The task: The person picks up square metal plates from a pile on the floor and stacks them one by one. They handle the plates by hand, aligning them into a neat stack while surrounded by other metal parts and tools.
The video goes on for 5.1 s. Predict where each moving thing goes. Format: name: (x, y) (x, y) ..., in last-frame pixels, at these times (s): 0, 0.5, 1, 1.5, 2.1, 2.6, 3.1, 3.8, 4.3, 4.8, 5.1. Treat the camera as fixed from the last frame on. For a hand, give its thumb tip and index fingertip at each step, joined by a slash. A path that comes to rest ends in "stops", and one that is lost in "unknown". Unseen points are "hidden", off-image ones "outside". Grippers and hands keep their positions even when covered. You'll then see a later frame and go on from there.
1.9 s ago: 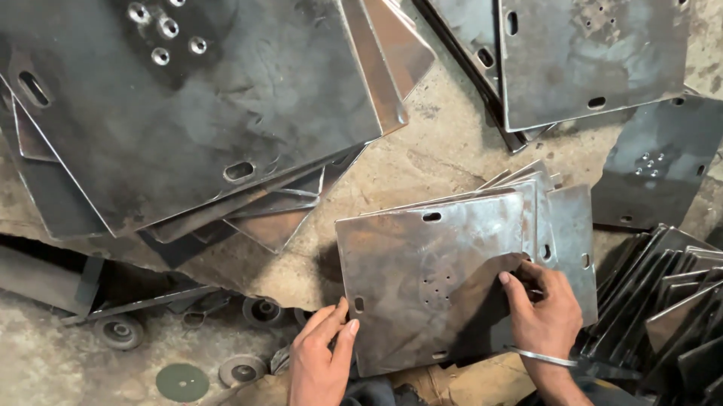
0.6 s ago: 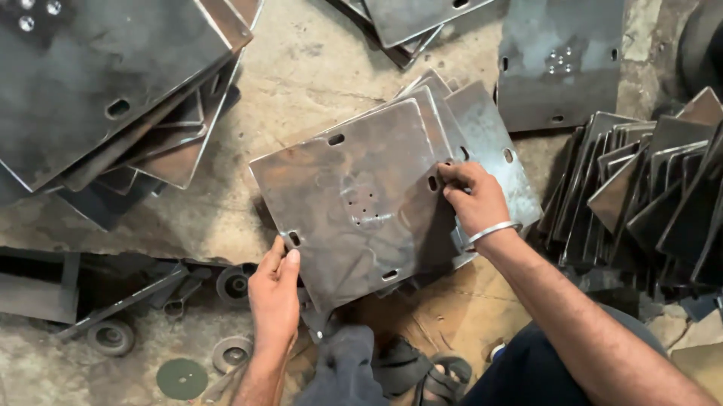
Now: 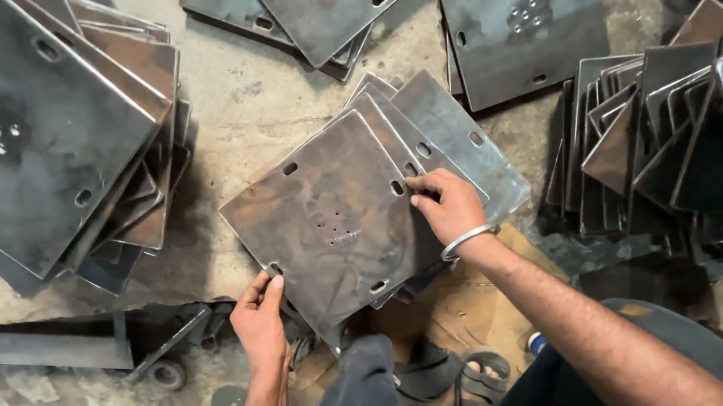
rusty brown square steel plate with small holes: (330, 226) (333, 231) (337, 215) (344, 205) (347, 206) (348, 205) (349, 206) (342, 212) (317, 228) (221, 363) (204, 404)
left hand: (277, 281)/(269, 268) (279, 283)/(272, 274) (285, 294)/(270, 279) (282, 294)/(257, 274) (287, 290)/(253, 266) (296, 282)/(266, 264) (288, 264)/(295, 274) (282, 281)/(261, 261) (263, 283)/(263, 272) outside outside
right hand: (414, 200)/(409, 182) (413, 200)/(410, 187) (415, 187)/(410, 174) (413, 175)/(411, 163) (416, 171)/(414, 155) (415, 171)/(414, 154) (406, 175)/(411, 157) (399, 181)/(405, 163) (367, 217)/(372, 188) (259, 343)/(238, 313) (283, 357)/(262, 326)

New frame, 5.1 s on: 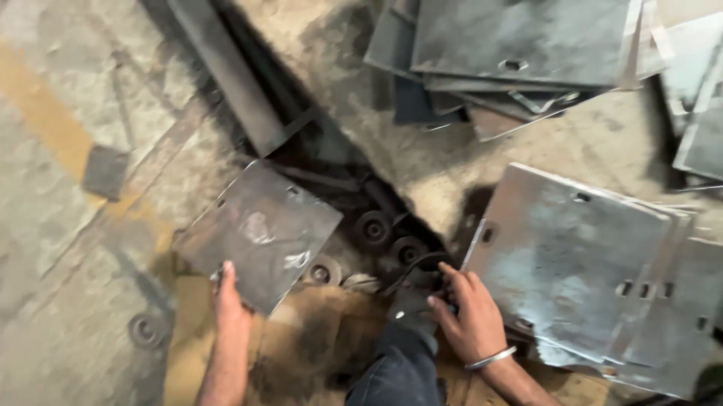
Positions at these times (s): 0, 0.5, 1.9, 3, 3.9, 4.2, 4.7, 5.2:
rusty brown square steel plate with small holes: (258, 235) (286, 238) stops
grey square steel plate with countersunk holes: (522, 32) (522, 32) (590, 295) (590, 275) (586, 270) (584, 272) (591, 269) (591, 273)
left hand: (231, 263)/(238, 259) (411, 88)/(394, 94) (518, 322)/(496, 312) (482, 324)/(469, 307) (481, 322)/(468, 311) (481, 321)/(467, 313) (490, 319)/(469, 306) (494, 323)/(473, 307)
right hand: (435, 299)/(445, 264) (654, 97)/(702, 74) (618, 378)/(620, 377) (611, 380)/(650, 353) (615, 376)/(642, 351) (611, 376)/(638, 353) (617, 374)/(648, 348) (653, 303)/(681, 283)

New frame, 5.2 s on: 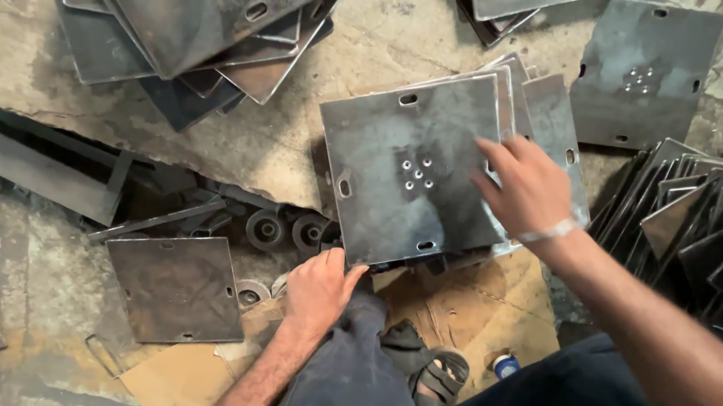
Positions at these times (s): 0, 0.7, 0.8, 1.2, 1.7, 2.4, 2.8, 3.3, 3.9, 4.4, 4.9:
grey square steel plate with countersunk holes: (418, 175) (428, 180) (440, 183) (459, 219) (427, 201) (426, 187) (425, 189) (424, 188) (421, 190) (423, 194) (421, 178)
left hand: (366, 271)/(339, 269) (343, 257)/(324, 254) (330, 241)/(318, 239) (368, 282)/(327, 234) (373, 294)/(339, 246) (369, 282)/(349, 264) (369, 282)/(348, 262) (369, 283)/(349, 274) (369, 286)/(346, 286) (366, 270)/(344, 253) (350, 157)/(326, 135)
right hand: (468, 176)/(477, 145) (456, 102)/(473, 93) (495, 107)/(517, 103) (532, 196)/(542, 198) (504, 253)/(520, 212) (500, 261)/(512, 221) (501, 260)/(511, 225) (500, 259)/(512, 230) (507, 262)/(513, 236) (507, 231)/(518, 213) (495, 118)/(504, 109)

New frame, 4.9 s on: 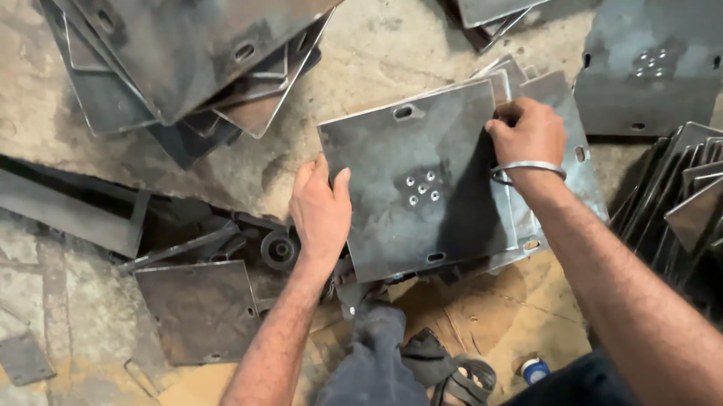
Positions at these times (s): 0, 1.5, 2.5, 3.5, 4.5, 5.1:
grey square steel plate with countersunk holes: (421, 187) (414, 197) (415, 192) (416, 197) (397, 207) (405, 194)
left hand: (347, 173)/(323, 154) (360, 295)/(346, 282) (362, 291)/(343, 293) (364, 292)/(342, 295) (359, 300)/(338, 304) (344, 221)/(331, 203)
right hand: (490, 122)/(499, 113) (500, 266)/(507, 243) (492, 262)/(501, 242) (491, 265)/(503, 238) (501, 266)/(511, 256) (494, 187)/(497, 179)

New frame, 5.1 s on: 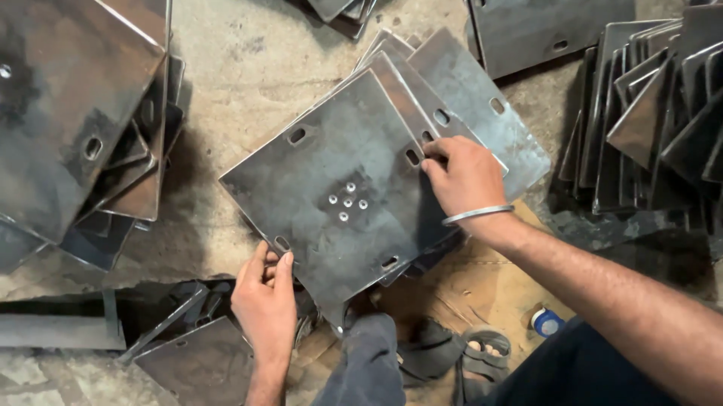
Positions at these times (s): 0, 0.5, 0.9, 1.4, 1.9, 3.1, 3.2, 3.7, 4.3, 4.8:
grey square steel plate with countersunk holes: (346, 202) (346, 202) (354, 193) (356, 187) (351, 186) (340, 171) (338, 173) (350, 181) (334, 225) (335, 227)
left hand: (289, 257)/(271, 241) (292, 253)/(273, 243) (278, 260)/(267, 247) (276, 262)/(260, 244) (286, 254)/(268, 236) (326, 282)/(291, 260) (326, 286)/(290, 264) (289, 223)/(294, 229) (283, 273)/(291, 274) (285, 274)/(295, 281)
right hand: (427, 165)/(429, 154) (422, 162)/(425, 151) (426, 157)/(431, 146) (429, 158)/(430, 145) (425, 152)/(429, 141) (428, 188)/(440, 173) (428, 188)/(440, 173) (417, 180)/(428, 152) (393, 212)/(396, 182) (379, 209)/(386, 175)

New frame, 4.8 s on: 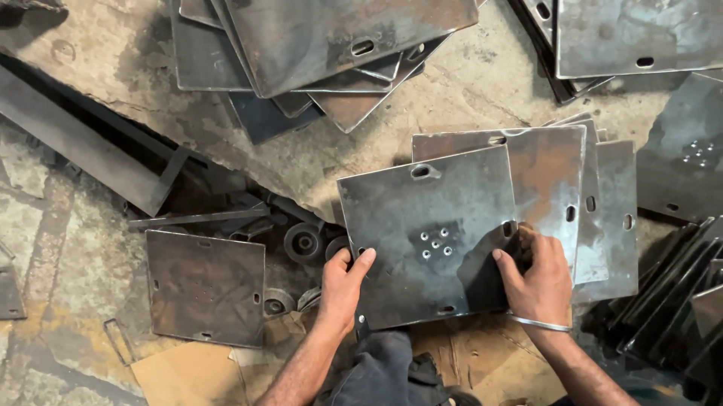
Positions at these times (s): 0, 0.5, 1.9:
grey square steel plate with countersunk holes: (435, 241) (436, 241) (484, 198)
left hand: (371, 253)/(372, 263) (365, 249)/(366, 265) (346, 239)/(332, 246)
right hand: (498, 252)/(522, 230) (500, 249)/(522, 230) (545, 220)/(573, 211)

